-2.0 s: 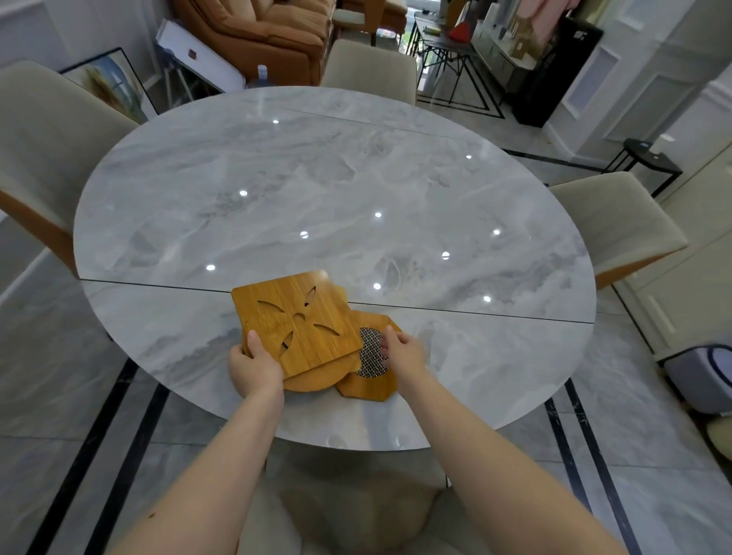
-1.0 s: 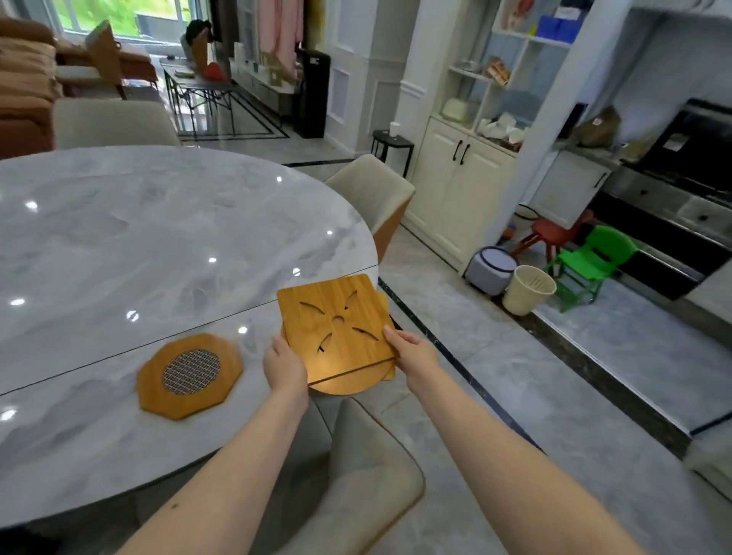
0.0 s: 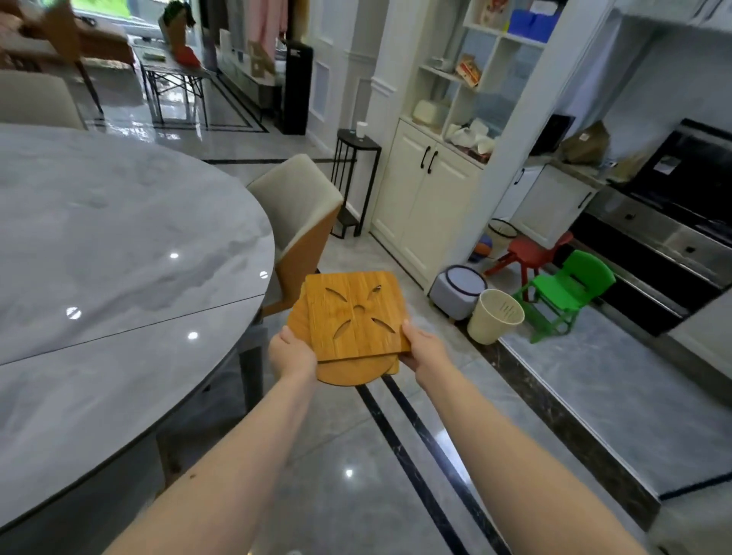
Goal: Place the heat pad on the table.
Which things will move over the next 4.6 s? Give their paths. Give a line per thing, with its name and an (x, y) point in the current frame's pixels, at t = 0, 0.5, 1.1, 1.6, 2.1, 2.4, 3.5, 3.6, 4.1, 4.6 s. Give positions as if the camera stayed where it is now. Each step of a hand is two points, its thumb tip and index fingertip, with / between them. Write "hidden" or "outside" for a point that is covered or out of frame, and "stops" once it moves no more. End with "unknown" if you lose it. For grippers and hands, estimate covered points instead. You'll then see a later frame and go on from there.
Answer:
square wooden heat pad with petal cutouts: (358, 309) (305, 219) (267, 175) (238, 164) (226, 189) (214, 198) (217, 196) (217, 197) (220, 193) (223, 195)
round wooden smiley-face heat pad: (349, 371) (304, 268) (273, 219) (200, 191) (176, 209) (176, 215) (172, 216) (172, 216) (180, 212) (211, 214)
square yellow heat pad with mesh center: (393, 368) (337, 263) (298, 207) (159, 175) (169, 183) (168, 188) (164, 188) (165, 188) (170, 183) (184, 189)
left hand: (278, 328)/(291, 336) (242, 240)/(258, 250) (220, 207)/(231, 212) (171, 201)/(178, 207) (154, 223)/(165, 226) (153, 226)/(158, 237) (148, 229)/(157, 239) (149, 229)/(158, 239) (163, 224)/(167, 234) (222, 228)/(217, 239)
right hand: (402, 324)/(398, 330) (339, 233)/(338, 240) (294, 182)/(291, 189) (263, 171)/(260, 177) (247, 196)/(247, 202) (235, 210)/(237, 215) (240, 206)/(240, 207) (237, 206)/(234, 208) (231, 205)/(219, 203) (243, 209)/(222, 207)

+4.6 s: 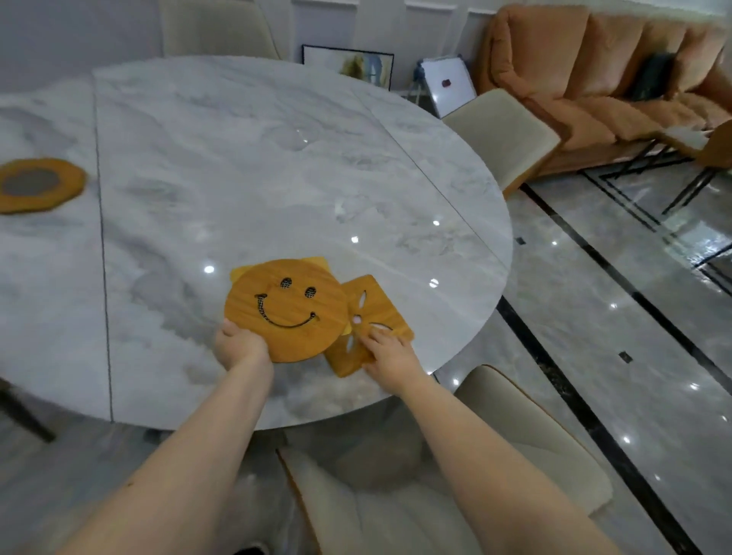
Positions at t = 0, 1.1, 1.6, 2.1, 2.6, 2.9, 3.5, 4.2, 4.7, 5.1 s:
round wooden smiley-face heat pad: (286, 309) (268, 349) (275, 350) (285, 347) (348, 337) (432, 326) (599, 282) (591, 210) (543, 154) (517, 124)
square yellow heat pad with mesh center: (316, 263) (275, 292) (282, 292) (292, 291) (364, 283) (460, 279) (626, 244) (611, 180) (521, 133) (501, 120)
left hand: (221, 323)/(234, 327) (222, 395)/(228, 388) (232, 397)/(236, 391) (240, 394)/(250, 388) (293, 371)/(303, 364) (380, 341)/(392, 339) (561, 284)/(557, 290) (557, 211)/(563, 220) (524, 153)/(520, 164) (511, 127)/(506, 139)
right hand: (363, 361)/(360, 330) (371, 352)/(361, 318) (370, 350)/(362, 316) (369, 349)/(361, 317) (410, 311)/(398, 325) (473, 320)/(468, 315) (633, 284)/(627, 280) (616, 212)/(612, 213) (560, 154)/(558, 157) (530, 119)/(525, 120)

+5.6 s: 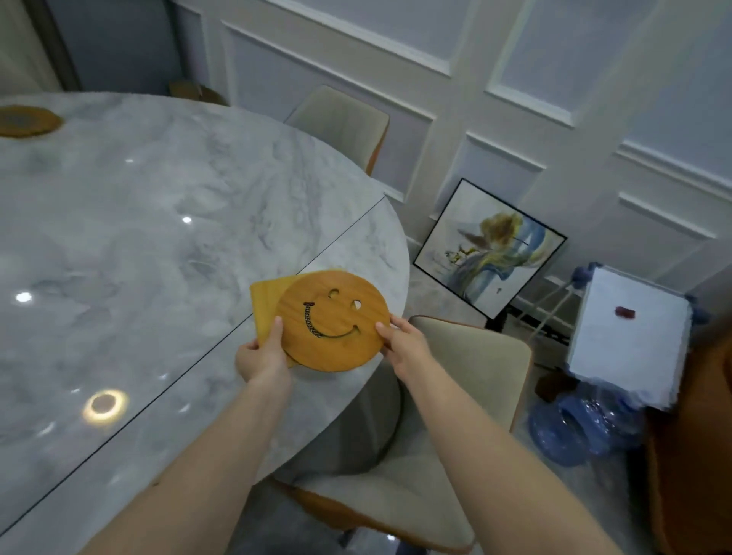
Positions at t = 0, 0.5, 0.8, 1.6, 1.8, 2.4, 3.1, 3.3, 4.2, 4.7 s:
round wooden smiley-face heat pad: (333, 319) (318, 311) (319, 328) (306, 343) (310, 342) (312, 338) (307, 335) (301, 338) stops
square yellow heat pad with mesh center: (268, 302) (248, 314) (248, 353) (217, 404) (225, 399) (243, 384) (238, 395) (236, 394) (261, 368) (363, 290)
left hand: (275, 318)/(272, 337) (213, 341)/(225, 350) (220, 395)/(235, 399) (193, 464)/(200, 468) (200, 457)/(207, 459) (219, 437)/(232, 438) (212, 452)/(226, 453) (211, 452)/(225, 452) (232, 421)/(241, 423) (338, 316)/(351, 321)
right hand: (375, 326)/(381, 316) (356, 288)/(348, 284) (345, 294)/(337, 291) (328, 303)/(325, 300) (316, 314)/(316, 301) (322, 377)/(306, 318) (320, 374)/(300, 316) (320, 373)/(300, 315) (329, 334)/(320, 316) (403, 282)/(392, 282)

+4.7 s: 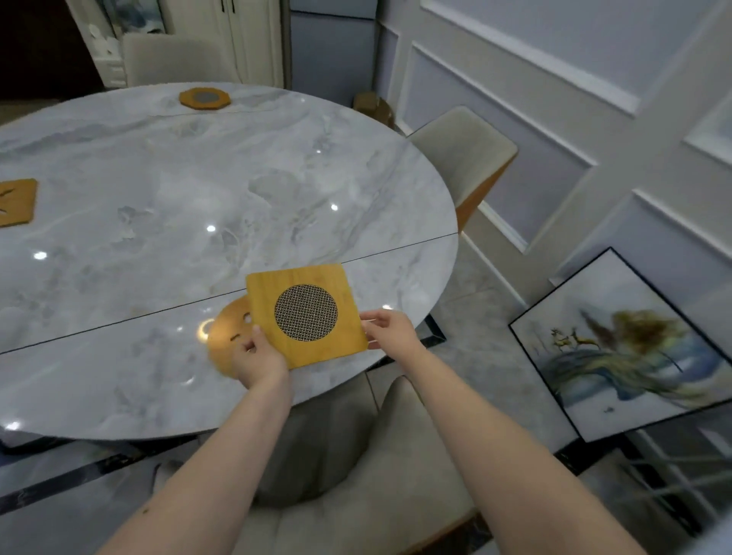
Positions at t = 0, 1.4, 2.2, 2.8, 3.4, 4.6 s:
square yellow heat pad with mesh center: (305, 312) (494, 169) (425, 136) (392, 145) (396, 154) (392, 160)
left hand: (252, 325)/(266, 336) (469, 177)/(469, 188) (419, 148)/(419, 155) (397, 158)/(396, 166) (411, 165)/(411, 170) (410, 176)/(404, 179)
right hand: (366, 325)/(359, 320) (524, 180)/(518, 178) (447, 138)/(438, 134) (409, 139)/(397, 137) (403, 144)/(401, 147) (397, 149)/(396, 148)

